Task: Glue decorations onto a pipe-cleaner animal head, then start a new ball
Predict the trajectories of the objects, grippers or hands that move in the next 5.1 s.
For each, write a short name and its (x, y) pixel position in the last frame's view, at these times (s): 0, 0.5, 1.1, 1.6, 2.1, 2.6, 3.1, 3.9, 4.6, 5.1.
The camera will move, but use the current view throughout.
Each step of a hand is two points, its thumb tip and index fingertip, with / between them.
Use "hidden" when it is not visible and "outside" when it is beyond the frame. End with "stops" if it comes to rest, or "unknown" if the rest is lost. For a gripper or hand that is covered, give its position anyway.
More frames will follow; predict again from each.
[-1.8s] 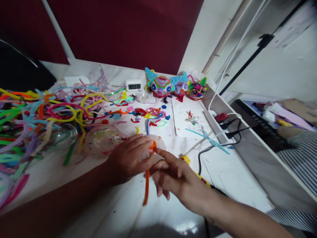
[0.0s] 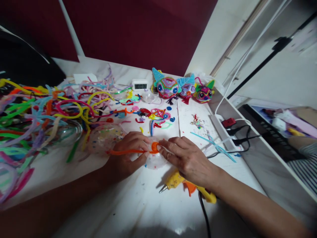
yellow hot glue gun: (182, 180) (182, 180) (182, 180) (182, 180) (182, 180) (182, 180) (182, 180) (188, 176) (193, 175) (201, 172)
orange pipe cleaner: (146, 151) (146, 150) (145, 150) (147, 150) (144, 150) (146, 151) (151, 157) (155, 150) (150, 155) (150, 154)
clear plastic ball half: (154, 157) (154, 158) (153, 158) (155, 157) (156, 152) (155, 153) (158, 150) stops
left hand: (147, 151)/(148, 153) (145, 151)/(147, 154) (145, 152)/(146, 153) (147, 151)/(147, 152) (147, 151)/(146, 151) (147, 154)/(147, 154) (151, 158)/(155, 158) (152, 159)/(157, 156) (148, 158)/(157, 155) (148, 158)/(158, 155)
right hand: (166, 159)/(158, 149) (168, 159)/(157, 150) (168, 161)/(156, 152) (159, 162)/(161, 142) (161, 155)/(155, 130) (161, 160)/(153, 129) (163, 157)/(152, 131) (199, 176)/(197, 172) (207, 196)/(195, 176) (198, 181)/(203, 177)

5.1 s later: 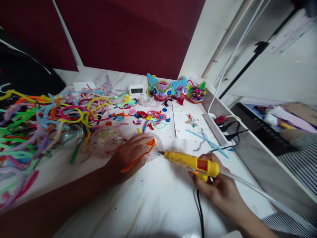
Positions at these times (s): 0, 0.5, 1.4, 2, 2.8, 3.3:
yellow hot glue gun: (193, 164) (183, 156) (177, 162) stops
clear plastic ball half: (154, 147) (154, 146) (155, 146) (154, 147) (151, 152) (150, 154)
right hand: (191, 173)/(195, 169) (186, 167)/(180, 160) (182, 169)/(176, 158) (182, 168)/(176, 158) (181, 170)/(176, 160) (180, 170)/(175, 161)

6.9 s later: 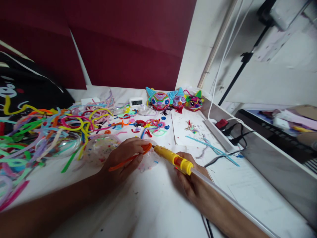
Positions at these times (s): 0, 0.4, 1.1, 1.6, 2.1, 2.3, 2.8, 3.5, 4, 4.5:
yellow hot glue gun: (175, 161) (175, 161) (176, 156) (176, 149) (176, 151) (177, 152) (178, 152) stops
right hand: (179, 170)/(177, 160) (179, 170)/(174, 162) (178, 169)/(173, 165) (175, 162)/(175, 164) (175, 164)/(176, 166) (176, 165)/(176, 167) (178, 167)/(175, 166) (179, 171)/(174, 168) (180, 170)/(175, 168) (179, 168)/(174, 163)

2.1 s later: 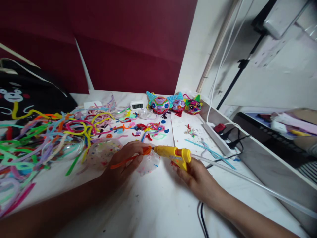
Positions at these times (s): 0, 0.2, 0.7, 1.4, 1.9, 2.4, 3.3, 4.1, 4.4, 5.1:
yellow hot glue gun: (175, 155) (176, 156) (177, 157) (177, 161) (177, 161) (177, 159) (187, 163) (179, 168) (183, 173) (183, 173)
left hand: (140, 156)/(147, 155) (139, 156)/(146, 155) (140, 157)/(147, 156) (142, 157)/(149, 154) (142, 157)/(148, 156) (141, 157)/(149, 155) (142, 161)/(150, 157) (142, 162)/(149, 160) (141, 162)/(150, 159) (139, 160)/(148, 157)
right hand: (174, 167)/(175, 170) (175, 168)/(175, 170) (177, 170)/(174, 169) (177, 174)/(173, 172) (179, 174)/(174, 171) (177, 172)/(173, 167) (183, 176)/(185, 176) (182, 168)/(174, 168) (161, 159)/(150, 153) (158, 161)/(150, 153)

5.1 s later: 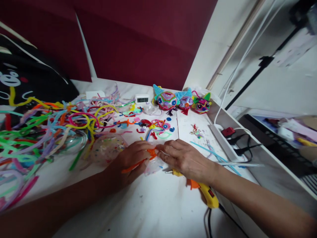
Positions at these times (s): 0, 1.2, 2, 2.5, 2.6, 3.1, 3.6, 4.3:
orange pipe cleaner: (148, 157) (146, 154) (145, 152) (145, 150) (145, 151) (146, 150) (145, 152) (150, 151)
clear plastic ball half: (154, 163) (150, 163) stops
left hand: (145, 161)/(155, 160) (145, 156)/(149, 153) (145, 155)/(149, 151) (147, 152)/(151, 149) (146, 153)/(151, 147) (146, 149)/(141, 138) (142, 150)/(139, 135) (144, 160)/(153, 156)

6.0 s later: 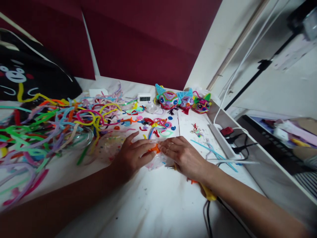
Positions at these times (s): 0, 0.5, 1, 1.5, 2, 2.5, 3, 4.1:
left hand: (148, 154)/(156, 156) (148, 154)/(155, 155) (148, 155)/(156, 155) (148, 159)/(158, 155) (153, 165)/(161, 154) (155, 146)/(159, 145) (154, 147)/(159, 143) (153, 149)/(156, 147)
right hand: (168, 157)/(157, 150) (167, 157)/(159, 150) (167, 153)/(161, 143) (151, 166)/(154, 146) (159, 165)/(150, 146) (162, 163)/(148, 136) (160, 161)/(150, 135) (180, 156)/(171, 137)

